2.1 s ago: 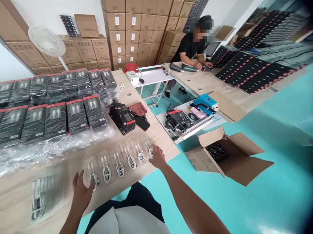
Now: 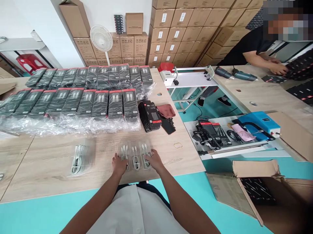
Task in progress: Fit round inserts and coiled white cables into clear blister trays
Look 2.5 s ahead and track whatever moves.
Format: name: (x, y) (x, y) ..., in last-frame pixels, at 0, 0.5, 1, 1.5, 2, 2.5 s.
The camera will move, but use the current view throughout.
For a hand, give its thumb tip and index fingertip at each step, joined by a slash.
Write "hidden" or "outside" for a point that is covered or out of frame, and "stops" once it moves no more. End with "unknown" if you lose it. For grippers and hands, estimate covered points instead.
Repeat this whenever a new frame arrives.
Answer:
clear blister tray with white cable: (124, 156) (121, 157) (117, 158) (138, 158) (118, 158) (101, 154)
clear blister tray with white cable: (146, 157) (139, 159) (137, 157) hidden hidden hidden
right hand: (145, 155)/(151, 149) (138, 157)/(139, 154) (137, 157)/(139, 153) (138, 158)/(139, 149) unknown

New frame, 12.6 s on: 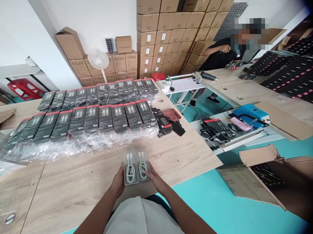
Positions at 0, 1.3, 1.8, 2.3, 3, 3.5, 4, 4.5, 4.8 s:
stack of clear blister trays with white cables: (130, 169) (135, 152) (136, 156) stops
clear blister tray with white cable: (143, 166) (147, 151) (150, 154) stops
black and red retail box: (163, 121) (163, 121) (163, 121) (167, 118) (181, 125) (176, 130) (160, 139) (170, 144) (168, 141)
left hand: (124, 162)/(131, 160) (126, 146)/(133, 148) (111, 172)/(112, 172) unknown
right hand: (146, 169)/(146, 158) (155, 150)/(154, 148) (173, 137)/(171, 137) (172, 123)/(173, 125) (190, 130)/(189, 133) (183, 135)/(184, 138) (183, 137)/(181, 139) (185, 133)/(182, 132) (186, 135)/(184, 134)

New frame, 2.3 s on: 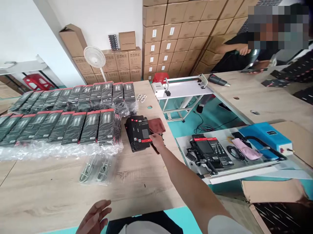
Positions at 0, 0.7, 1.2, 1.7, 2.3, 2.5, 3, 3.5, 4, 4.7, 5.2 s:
black and red retail box: (143, 130) (146, 143) (144, 147) (123, 156) (133, 163) (130, 160) (134, 147) (141, 141) (139, 150) (139, 182) (139, 192)
right hand: (149, 136)/(150, 139) (154, 152)/(156, 154) (152, 155)/(153, 158) (157, 155)/(155, 156) (166, 149)/(163, 147) (166, 152)/(165, 150) (162, 154)/(162, 156) (144, 165)/(142, 165) (150, 162)/(152, 163) (144, 166)/(143, 153) (150, 161)/(152, 161)

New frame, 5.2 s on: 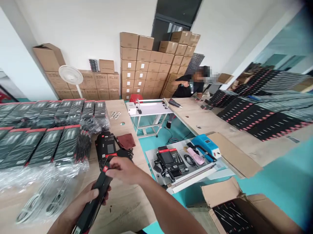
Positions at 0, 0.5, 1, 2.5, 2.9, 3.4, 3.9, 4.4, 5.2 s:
black and red retail box: (94, 203) (103, 183) (107, 169) (80, 199) (87, 206) (90, 215) (92, 211) (97, 201) (113, 166)
left hand: (99, 186)/(110, 179) (99, 171)/(121, 178) (106, 166)/(106, 173) (92, 172)/(98, 159) (101, 177)/(108, 164) (104, 180)/(108, 159) (103, 175)/(109, 160) (106, 170)/(110, 157) (113, 180)/(108, 156)
right hand: (109, 168)/(112, 169) (113, 172)/(111, 177) (111, 154)/(109, 155) (109, 154)/(109, 149) (119, 149)/(118, 157) (112, 163)/(114, 166) (120, 162)/(111, 162) (122, 157)/(114, 157) (121, 158)/(120, 147)

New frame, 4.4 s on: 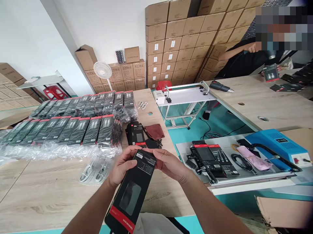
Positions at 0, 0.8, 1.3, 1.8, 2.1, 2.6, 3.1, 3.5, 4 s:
black and red retail box: (133, 192) (143, 158) (125, 181) (116, 178) (123, 173) stops
black and red retail box: (138, 135) (138, 135) (138, 135) (142, 137) (142, 141) (143, 148) (141, 149) (140, 146) (134, 151)
left hand: (137, 161)/(140, 149) (143, 170)/(137, 147) (128, 186)/(121, 173) (131, 167)/(132, 163) (145, 159)/(145, 155) (144, 169)/(144, 165) (146, 170)/(145, 168) (144, 167)/(142, 165) (144, 169)/(142, 167)
right hand: (152, 151)/(143, 149) (150, 151)/(149, 139) (145, 150)/(146, 149) (147, 140)/(147, 141) (150, 149)/(150, 150) (165, 150)/(162, 146) (167, 154)/(164, 151) (168, 156)/(166, 156) (171, 159)/(169, 159)

